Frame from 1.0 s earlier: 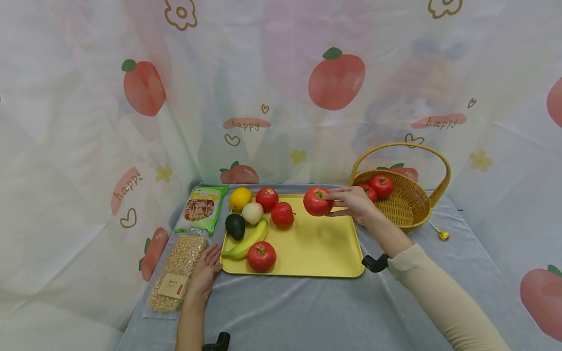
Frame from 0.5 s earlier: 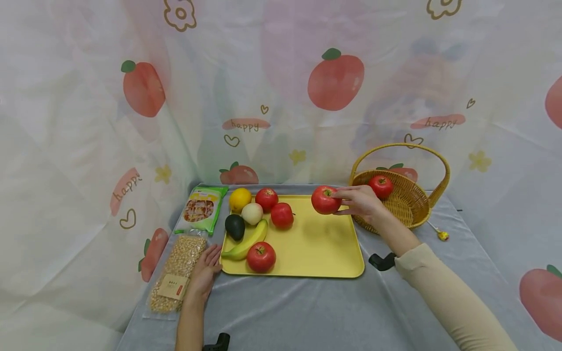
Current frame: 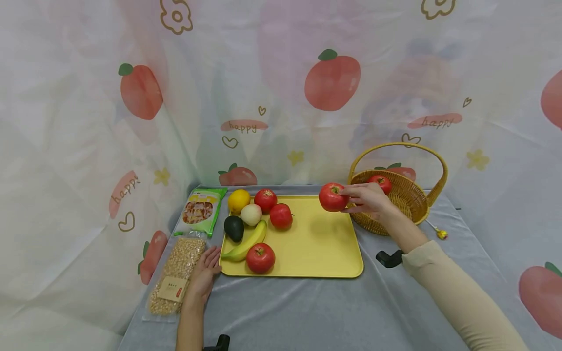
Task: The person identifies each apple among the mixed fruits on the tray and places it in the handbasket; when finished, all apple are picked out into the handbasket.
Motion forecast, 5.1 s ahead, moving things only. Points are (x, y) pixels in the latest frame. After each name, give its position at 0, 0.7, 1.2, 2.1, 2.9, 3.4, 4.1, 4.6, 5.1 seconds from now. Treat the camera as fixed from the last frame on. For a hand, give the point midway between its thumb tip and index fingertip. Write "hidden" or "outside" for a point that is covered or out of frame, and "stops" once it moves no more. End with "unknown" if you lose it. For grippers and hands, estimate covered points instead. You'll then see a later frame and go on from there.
red apple: (333, 197) (348, 197) (357, 198) (368, 200) (370, 202) (366, 202) stops
right hand: (349, 191) (366, 190) (378, 188) (386, 190) (389, 192) (386, 192) (384, 195) (385, 194) (382, 186)

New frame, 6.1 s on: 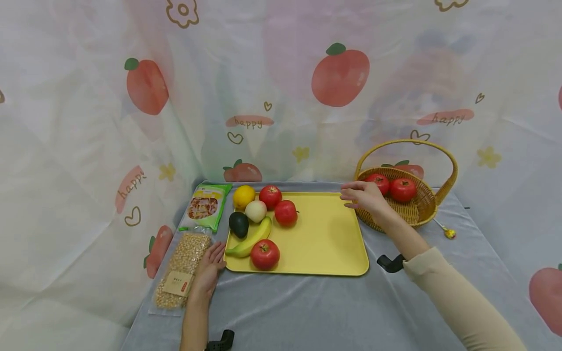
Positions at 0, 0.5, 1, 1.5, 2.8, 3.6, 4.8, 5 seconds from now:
red apple: (265, 254) (265, 254) (265, 254) (265, 254) (265, 256) (266, 256) (297, 230) (302, 227)
right hand: (351, 189) (332, 198) (312, 217) (298, 231) (279, 246) (281, 245) (313, 221) (319, 217)

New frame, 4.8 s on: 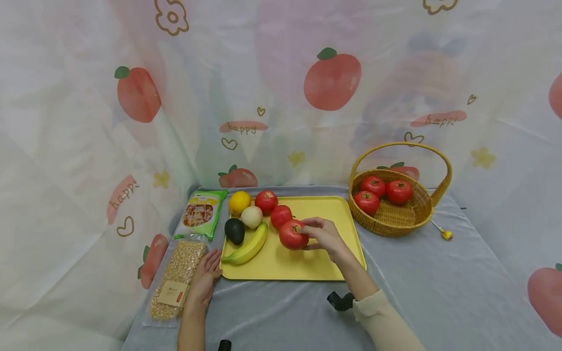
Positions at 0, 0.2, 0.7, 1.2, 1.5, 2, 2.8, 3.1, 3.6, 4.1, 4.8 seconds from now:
red apple: (293, 235) (299, 231) (314, 222) (328, 213) (337, 208) (352, 200) (372, 201) (379, 204) (386, 210) (385, 213) (377, 212)
right hand: (309, 225) (315, 222) (331, 212) (345, 204) (354, 198) (370, 190) (390, 191) (393, 193) (399, 198) (396, 203) (387, 203)

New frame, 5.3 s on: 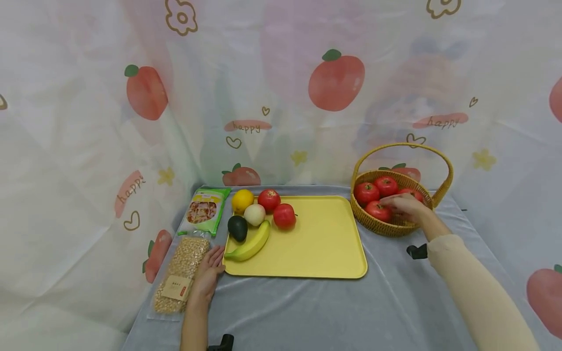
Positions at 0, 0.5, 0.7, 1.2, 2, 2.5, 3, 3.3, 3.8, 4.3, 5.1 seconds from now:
right hand: (389, 201) (388, 185) (381, 182) (360, 180) (324, 193) (311, 199) (304, 205) (301, 207) (296, 209) stops

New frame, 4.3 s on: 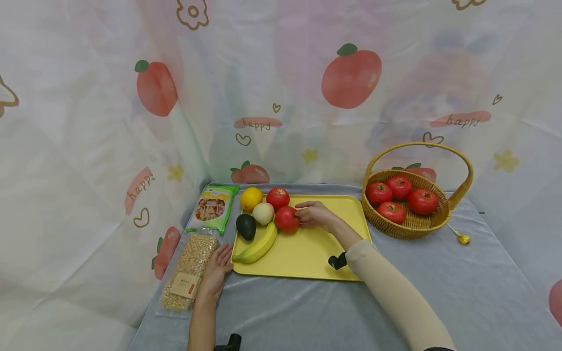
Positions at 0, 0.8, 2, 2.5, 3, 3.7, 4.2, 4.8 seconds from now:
red apple: (286, 219) (286, 221) (297, 217) (305, 212) (313, 208) (327, 204) (343, 198) (361, 196)
right hand: (305, 209) (303, 211) (312, 211) (320, 206) (329, 202) (343, 197) (360, 192) (378, 190)

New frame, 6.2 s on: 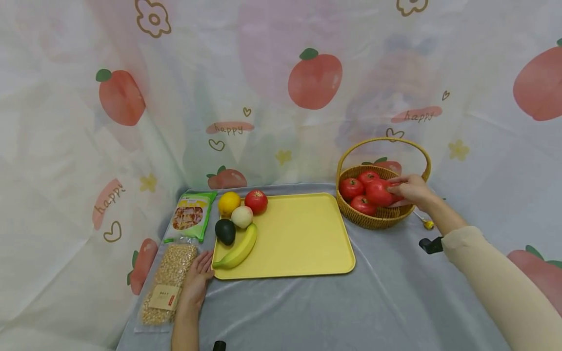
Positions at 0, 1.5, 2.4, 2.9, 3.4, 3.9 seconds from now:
red apple: (379, 192) (390, 205) stops
right hand: (396, 186) (406, 191) (363, 177) (332, 181) (306, 192) (286, 197)

